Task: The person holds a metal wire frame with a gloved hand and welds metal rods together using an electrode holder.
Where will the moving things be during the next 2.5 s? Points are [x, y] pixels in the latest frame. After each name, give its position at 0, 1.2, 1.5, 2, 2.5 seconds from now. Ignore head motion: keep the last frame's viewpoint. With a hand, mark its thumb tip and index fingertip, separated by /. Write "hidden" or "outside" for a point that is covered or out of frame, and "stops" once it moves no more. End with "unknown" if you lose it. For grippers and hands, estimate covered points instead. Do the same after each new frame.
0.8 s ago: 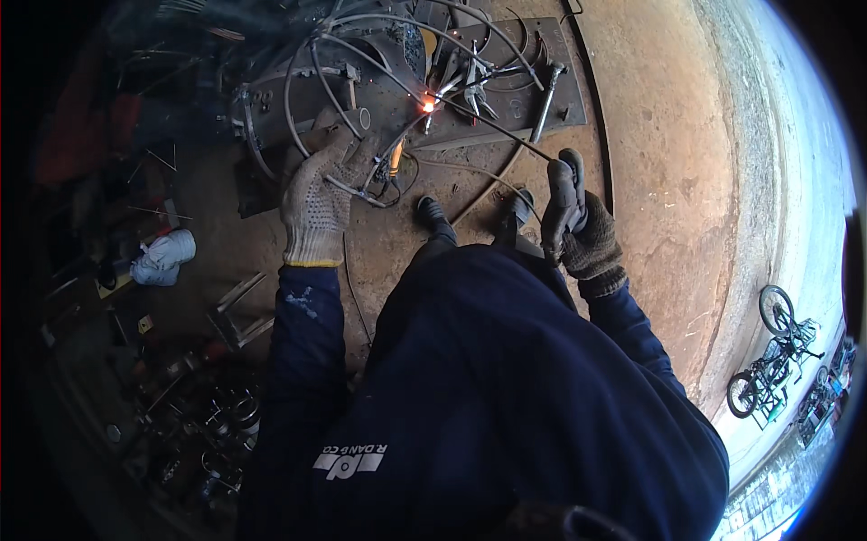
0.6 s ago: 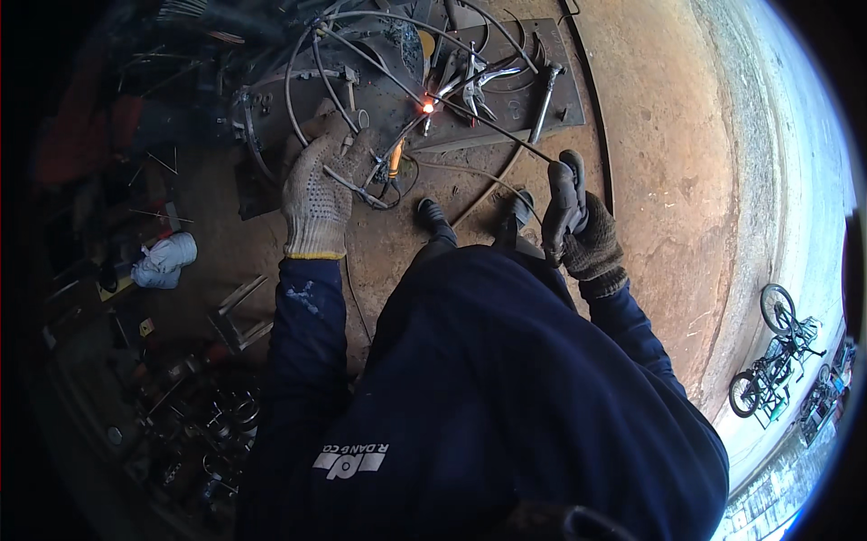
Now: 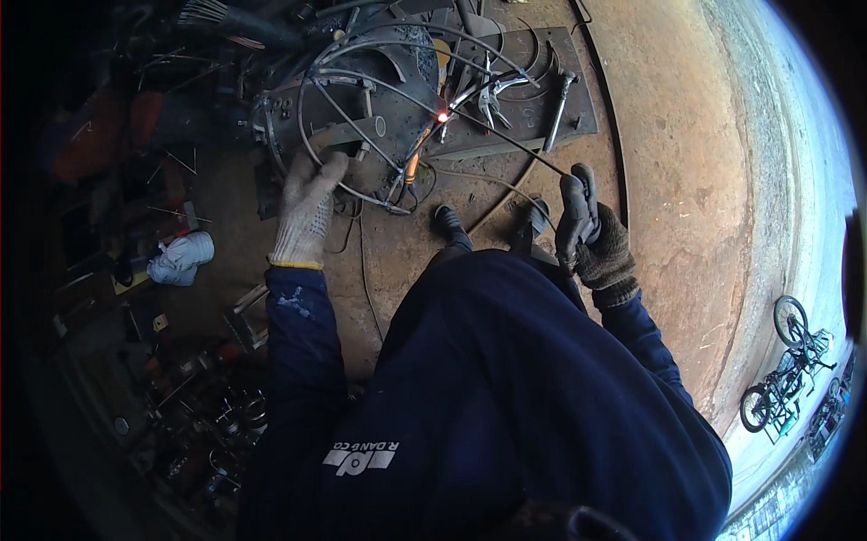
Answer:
curved metal wire frame: [387, 105] [381, 87] [367, 89] [362, 80] [370, 68]
electrode holder with welding rod: [577, 210] [581, 225] [577, 221] [580, 219] [610, 213]
left hand: [339, 153]/[338, 134] [328, 111]/[337, 94] [328, 115]/[334, 100] [328, 117]/[330, 97] [311, 83]/[333, 70]
right hand: [560, 244]/[568, 206] [558, 258]/[575, 217] [558, 254]/[574, 217] [561, 250]/[575, 216] [585, 239]/[602, 209]

